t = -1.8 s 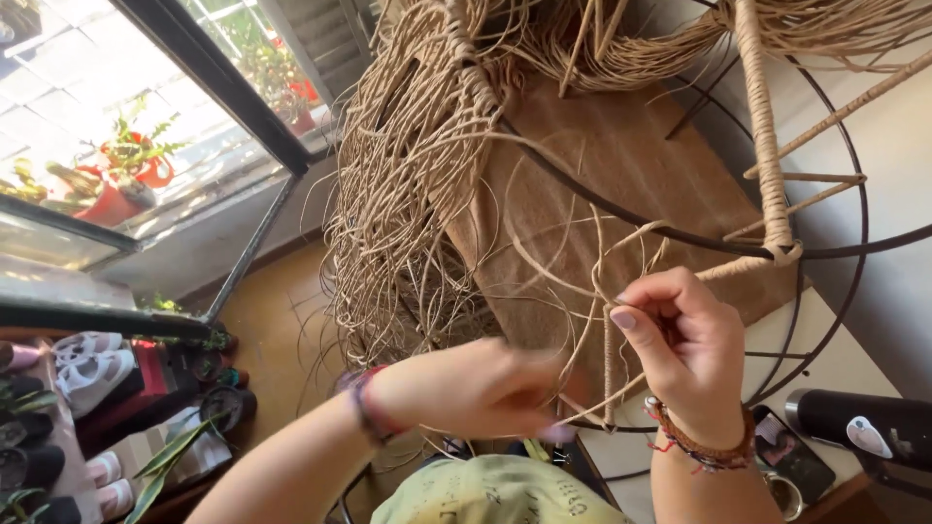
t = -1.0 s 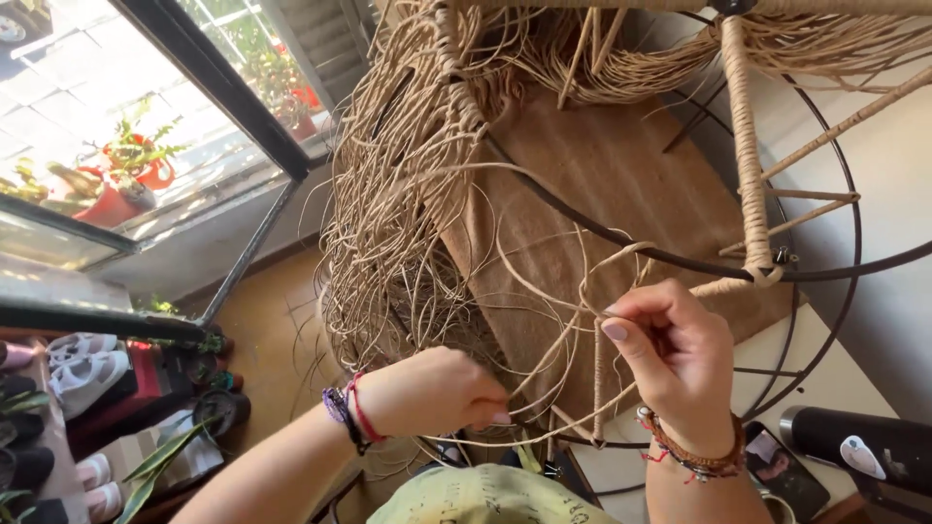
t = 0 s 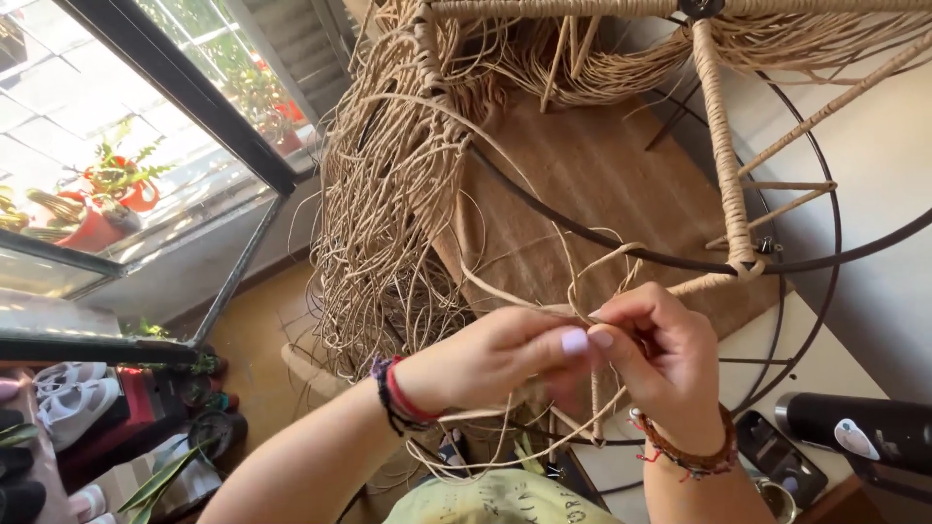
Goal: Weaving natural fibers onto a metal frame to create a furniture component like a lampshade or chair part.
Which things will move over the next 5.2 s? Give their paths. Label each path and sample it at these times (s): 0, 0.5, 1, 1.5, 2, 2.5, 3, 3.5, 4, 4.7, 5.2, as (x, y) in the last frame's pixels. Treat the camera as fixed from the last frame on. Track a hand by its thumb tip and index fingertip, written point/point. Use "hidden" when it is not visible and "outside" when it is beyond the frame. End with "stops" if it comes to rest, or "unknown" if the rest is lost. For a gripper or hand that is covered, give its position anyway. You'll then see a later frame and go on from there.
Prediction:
tan fiber strand: (582, 319) (585, 316) (582, 312) (579, 318) (567, 323) (549, 334) (549, 318) (551, 284) (542, 285) (523, 310) (541, 272)
left hand: (582, 343)/(568, 376) (518, 402)/(513, 400) (556, 404)/(527, 392) (573, 342)/(556, 364) (512, 346)/(492, 355) (541, 346)/(544, 316) (524, 285)/(528, 268) (491, 186)/(518, 199) (490, 171)/(517, 185) (408, 308)/(432, 376) (553, 253)/(509, 276)
right hand: (596, 331)/(604, 329) (596, 323)/(608, 328) (589, 321)/(604, 322) (590, 332)/(603, 330) (578, 340)/(593, 339) (562, 348)/(566, 342) (567, 370)/(559, 357) (580, 353)/(575, 335) (560, 340)/(549, 325) (523, 332)/(512, 369) (500, 351)/(502, 347)

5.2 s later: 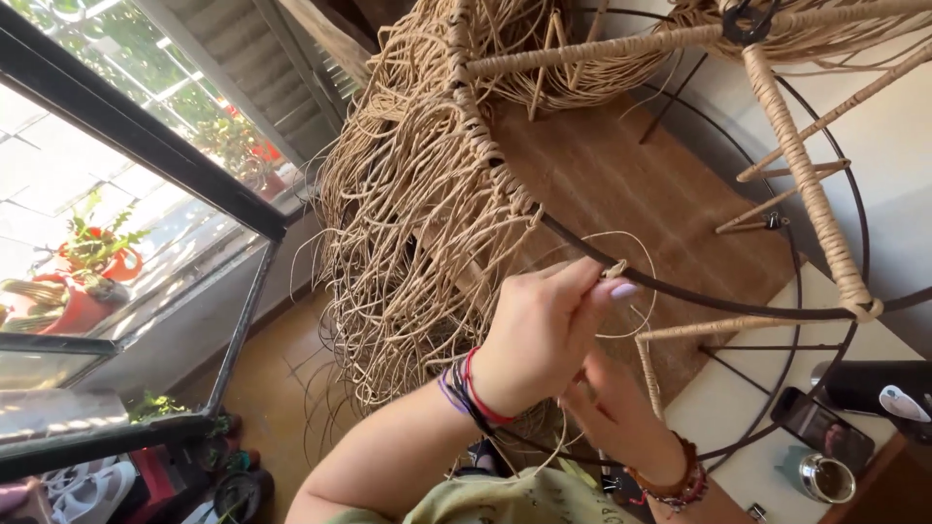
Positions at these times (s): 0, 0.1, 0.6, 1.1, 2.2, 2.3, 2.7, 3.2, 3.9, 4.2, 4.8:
tan fiber strand: (597, 298) (567, 291) (491, 308) hidden hidden hidden hidden hidden hidden hidden hidden
left hand: (623, 287)/(577, 315) (580, 251)/(598, 284) (466, 313)/(490, 300) (640, 486)/(671, 483) outside outside outside (774, 480)/(765, 461) outside outside outside
right hand: (564, 383)/(558, 374) (574, 377)/(565, 328) (566, 380)/(551, 340) (636, 454)/(632, 403) outside outside outside outside outside outside outside

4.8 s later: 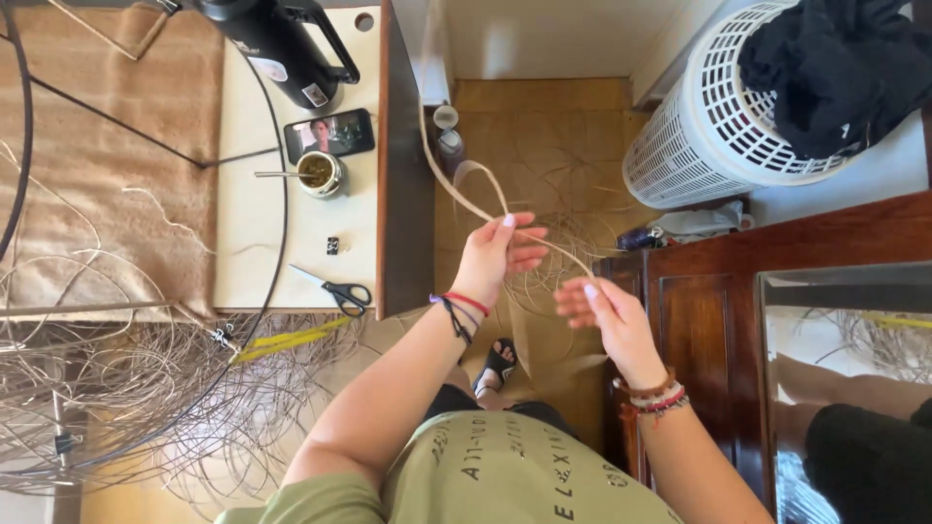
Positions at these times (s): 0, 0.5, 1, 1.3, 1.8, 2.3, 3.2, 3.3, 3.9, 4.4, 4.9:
tan fiber strand: (513, 233) (604, 249) (559, 242) (598, 273) (584, 269) (552, 288) (588, 291) (562, 288) (568, 299) (595, 299) (552, 295)
left hand: (509, 218)/(529, 217) (547, 352)/(556, 357) (563, 227)/(579, 237) (583, 310)/(587, 305) (556, 264)/(566, 268) (527, 208)/(555, 232) (575, 330)/(585, 307) (539, 261)/(562, 205) (530, 243)/(560, 219) (542, 275)/(575, 262) (471, 229)/(502, 246)
right hand: (589, 288)/(566, 283) (619, 238)/(584, 226) (570, 295)/(561, 260) (606, 198)/(578, 199) (612, 245)/(561, 238) (584, 293)/(548, 289) (614, 269)/(569, 262) (588, 295)/(557, 297) (568, 329)/(556, 353) (586, 294)/(559, 316) (574, 295)/(547, 310)

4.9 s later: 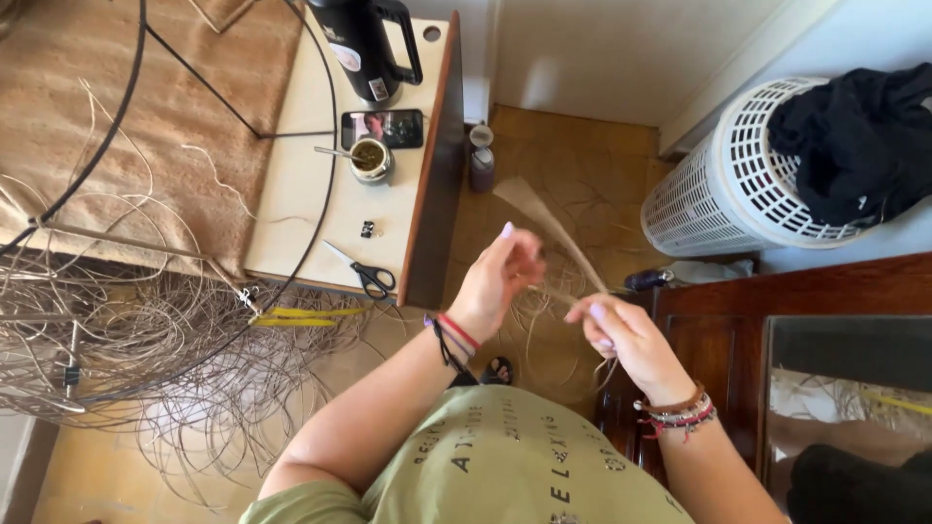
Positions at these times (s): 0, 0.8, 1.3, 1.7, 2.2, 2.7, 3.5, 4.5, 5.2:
tan fiber strand: (577, 301) (613, 302) (558, 331) (598, 301) (585, 279) (638, 271) (557, 289) (431, 345) (287, 422)
left hand: (509, 227)/(536, 248) (609, 279)/(629, 269) (534, 212)/(553, 230) (560, 320)/(555, 350) (577, 176)/(611, 187) (601, 332)/(608, 332) (443, 201)/(477, 213) (250, 296)/(285, 301) (157, 394)/(207, 368)
right hand: (597, 305)/(569, 316) (621, 307)/(588, 324) (649, 274)/(602, 278) (626, 252)/(586, 239) (586, 301)/(563, 306) (666, 230)/(621, 229) (615, 284)/(604, 307) (468, 356)/(467, 386) (348, 423)/(345, 451)

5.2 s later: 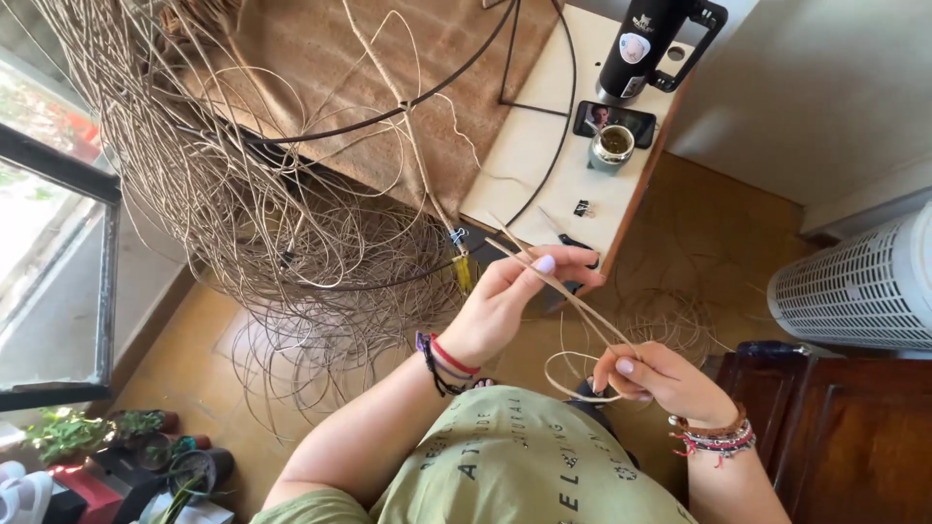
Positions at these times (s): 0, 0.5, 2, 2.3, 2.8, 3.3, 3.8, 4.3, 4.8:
tan fiber strand: (600, 332) (587, 336) (591, 316) (617, 279) (611, 285) (590, 312) (572, 304) (599, 283) (583, 283)
left hand: (552, 260)/(595, 252) (548, 276)/(594, 273) (587, 359)/(589, 258) (447, 284)/(440, 281) (496, 312)/(538, 285) (590, 330)/(578, 305) (562, 341)/(553, 259) (396, 316)/(437, 311) (388, 288)/(383, 289)
right hand: (615, 359)/(597, 387) (601, 359)/(584, 390) (596, 332)/(594, 332) (728, 294)/(719, 300) (647, 301)/(634, 299) (593, 316)/(592, 321) (582, 306)/(579, 307) (645, 295)/(632, 296) (645, 294)/(634, 299)

